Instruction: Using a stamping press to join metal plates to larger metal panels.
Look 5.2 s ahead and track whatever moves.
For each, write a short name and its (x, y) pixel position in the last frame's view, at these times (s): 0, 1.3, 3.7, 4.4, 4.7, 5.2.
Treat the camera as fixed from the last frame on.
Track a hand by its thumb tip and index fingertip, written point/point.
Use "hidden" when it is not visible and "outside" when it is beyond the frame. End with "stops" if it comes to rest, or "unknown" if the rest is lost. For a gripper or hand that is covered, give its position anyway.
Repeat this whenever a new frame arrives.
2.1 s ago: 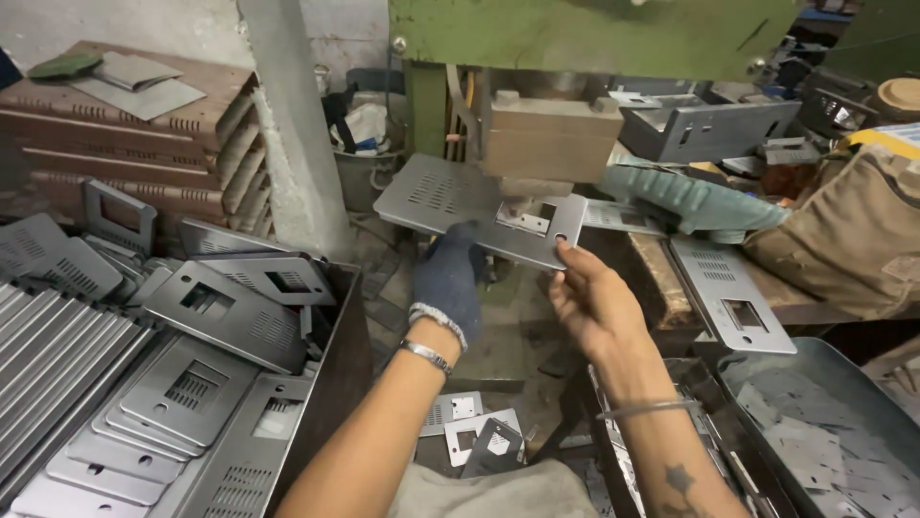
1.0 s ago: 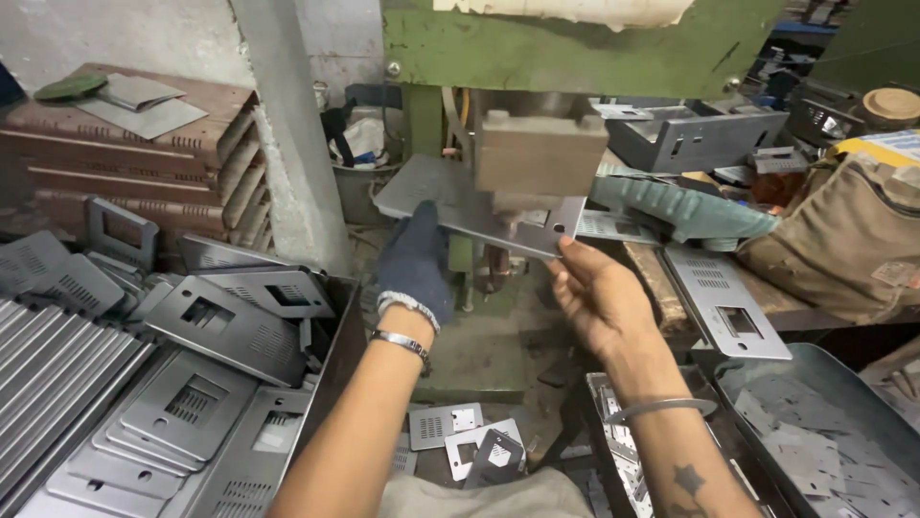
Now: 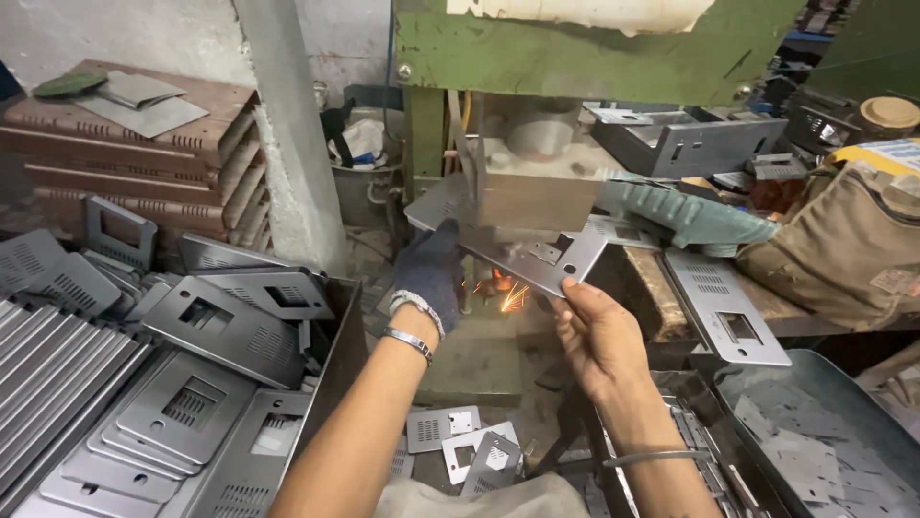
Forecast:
grey vented metal panel: (503, 239) (482, 224) (545, 427) (593, 380) (587, 376) (586, 376)
left hand: (450, 222)/(459, 229) (442, 212)/(455, 228) (515, 472)/(530, 431) (539, 437)/(554, 409) stops
right hand: (573, 283)/(568, 283) (536, 268)/(539, 272) (755, 414)/(759, 410) (587, 430)/(593, 393) (588, 438)/(591, 407) (584, 439)/(587, 408)

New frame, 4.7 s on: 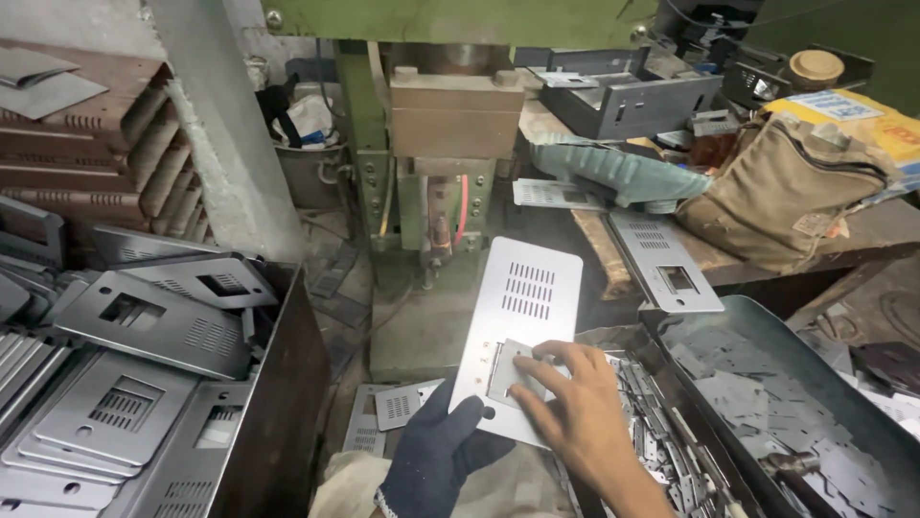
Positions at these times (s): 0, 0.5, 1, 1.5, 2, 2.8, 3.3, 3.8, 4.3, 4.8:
grey vented metal panel: (517, 335) (518, 336) (530, 356) (518, 355) (515, 355) (515, 348) (515, 270) (464, 230) (466, 238) (461, 219)
small square metal plate: (515, 373) (512, 374) (520, 393) (512, 392) (509, 391) (506, 385) (505, 298) (466, 239) (463, 236) (459, 223)
left hand: (470, 401)/(485, 371) (468, 402)/(483, 373) (478, 406)/(494, 385) (473, 405)/(483, 388) (469, 406)/(483, 388) (468, 400)/(482, 388) (462, 308)/(467, 296) (425, 247)/(429, 245) (419, 249)/(425, 250) (410, 241)/(419, 248)
right hand: (518, 394)/(521, 365) (514, 395)/(517, 366) (552, 364)/(548, 348) (543, 371)/(541, 348) (540, 371)/(538, 351) (538, 365)/(537, 346) (542, 275)/(535, 263) (492, 215)/(492, 209) (492, 210)/(483, 209) (491, 206)/(493, 203)

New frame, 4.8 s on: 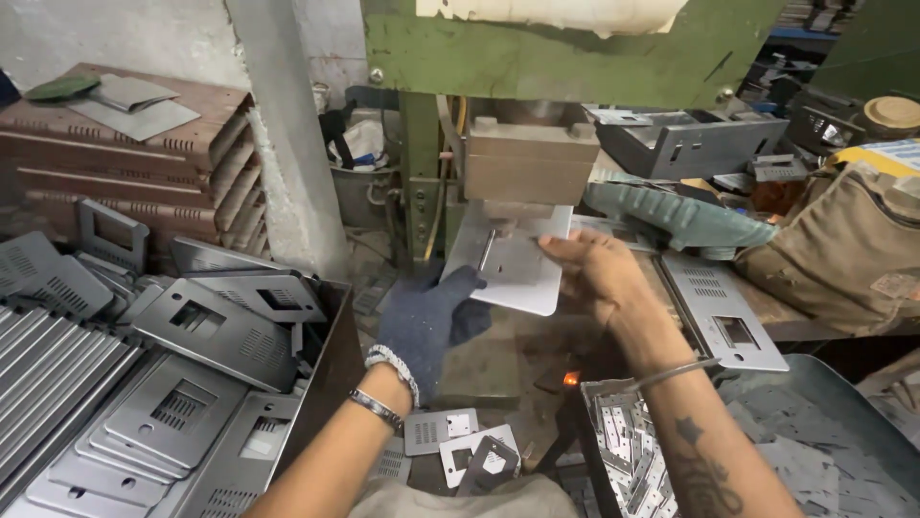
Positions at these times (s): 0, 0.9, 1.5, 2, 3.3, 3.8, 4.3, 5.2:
grey vented metal panel: (510, 253) (507, 269) (508, 267) (507, 252) (561, 329) outside hidden hidden
small square metal plate: (513, 260) (513, 272) (512, 269) (513, 258) (544, 359) hidden hidden hidden
left hand: (467, 276)/(474, 284) (467, 277)/(474, 277) (474, 265)/(478, 266) (467, 279)/(474, 278) (475, 352)/(493, 353) (373, 377)/(374, 358) (356, 394)/(369, 380) (452, 217)/(464, 225)
right hand: (546, 245)/(547, 242) (545, 251)/(546, 251) (547, 242)/(543, 237) (545, 242)/(544, 242) (610, 339)/(594, 319) outside/(852, 489) outside (553, 319)/(545, 280)

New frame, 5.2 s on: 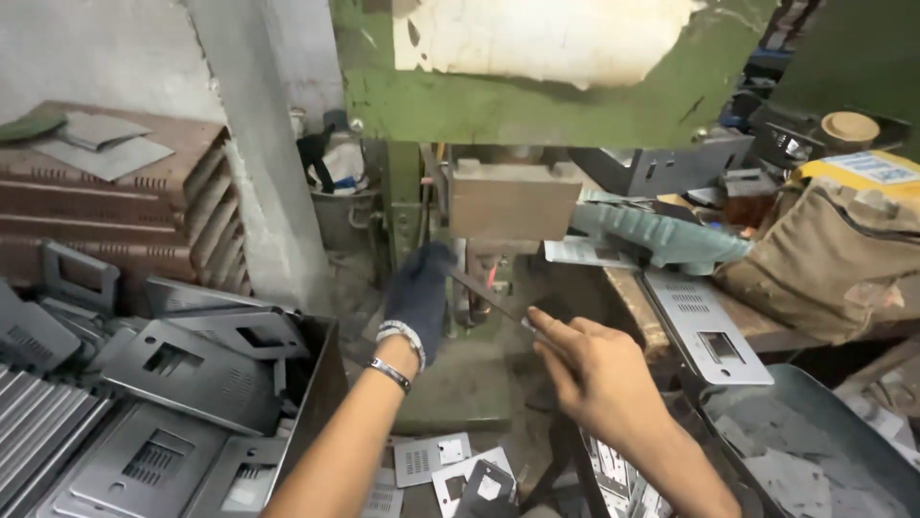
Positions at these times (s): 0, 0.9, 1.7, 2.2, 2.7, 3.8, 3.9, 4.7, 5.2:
flat metal hand file: (496, 301) (539, 348) (467, 316) (512, 317) (529, 327) (526, 344) (521, 334) (470, 276) (470, 281)
left hand: (437, 249)/(450, 256) (481, 292)/(471, 285) (417, 283)/(424, 290) (451, 271)/(460, 272) (467, 277)/(474, 273) (464, 282)/(471, 284) (457, 282)/(462, 282) (441, 253)/(434, 239) (431, 252)/(433, 247)
right hand: (544, 353)/(534, 312) (591, 417)/(577, 357) (511, 366)/(504, 331) (555, 365)/(550, 324) (579, 389)/(572, 342) (582, 416)/(570, 354) (577, 410)/(565, 355) (510, 341)/(502, 312) (515, 340)/(503, 305)

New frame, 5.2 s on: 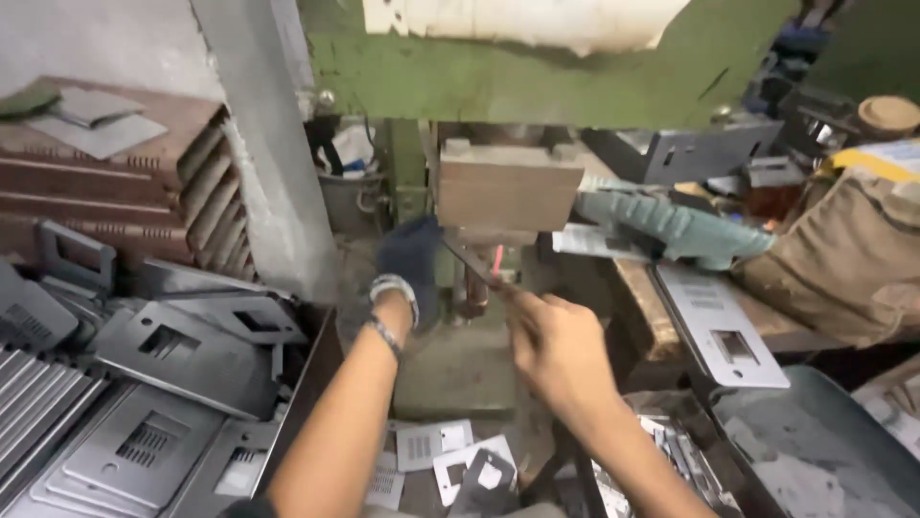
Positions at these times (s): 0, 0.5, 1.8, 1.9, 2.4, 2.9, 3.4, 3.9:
flat metal hand file: (473, 263) (503, 295) (486, 262) (491, 268) (512, 277) (523, 287) (509, 272) (516, 290)
left hand: (435, 233)/(438, 227) (458, 246)/(463, 250) (454, 223)/(459, 227) (444, 218)/(456, 223) (491, 269)/(487, 272) (468, 278)/(465, 261) (468, 255)/(466, 246) (460, 250)/(461, 242)
right hand: (517, 325)/(506, 288) (544, 370)/(529, 311) (524, 328)/(519, 290) (539, 336)/(532, 294) (568, 342)/(554, 299) (563, 365)/(556, 321) (551, 341)/(549, 303) (559, 370)/(559, 332)

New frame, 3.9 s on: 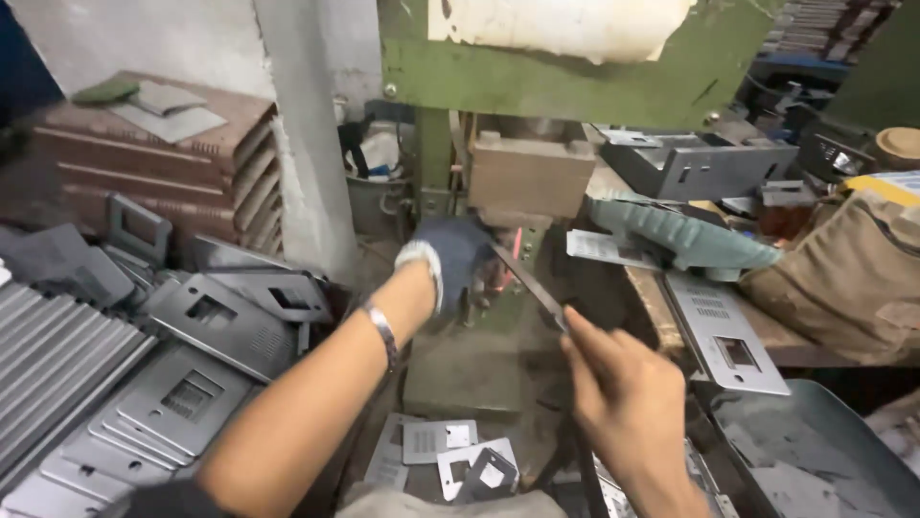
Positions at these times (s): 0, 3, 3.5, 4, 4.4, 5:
grey vented metal panel: hidden (236, 446) (270, 427) (345, 423) (482, 467) (490, 464)
left hand: (479, 247)/(480, 241) (247, 413)/(258, 393) (268, 474)/(260, 424) (299, 366)/(325, 375) (461, 392)/(457, 415) (471, 391)/(488, 432)

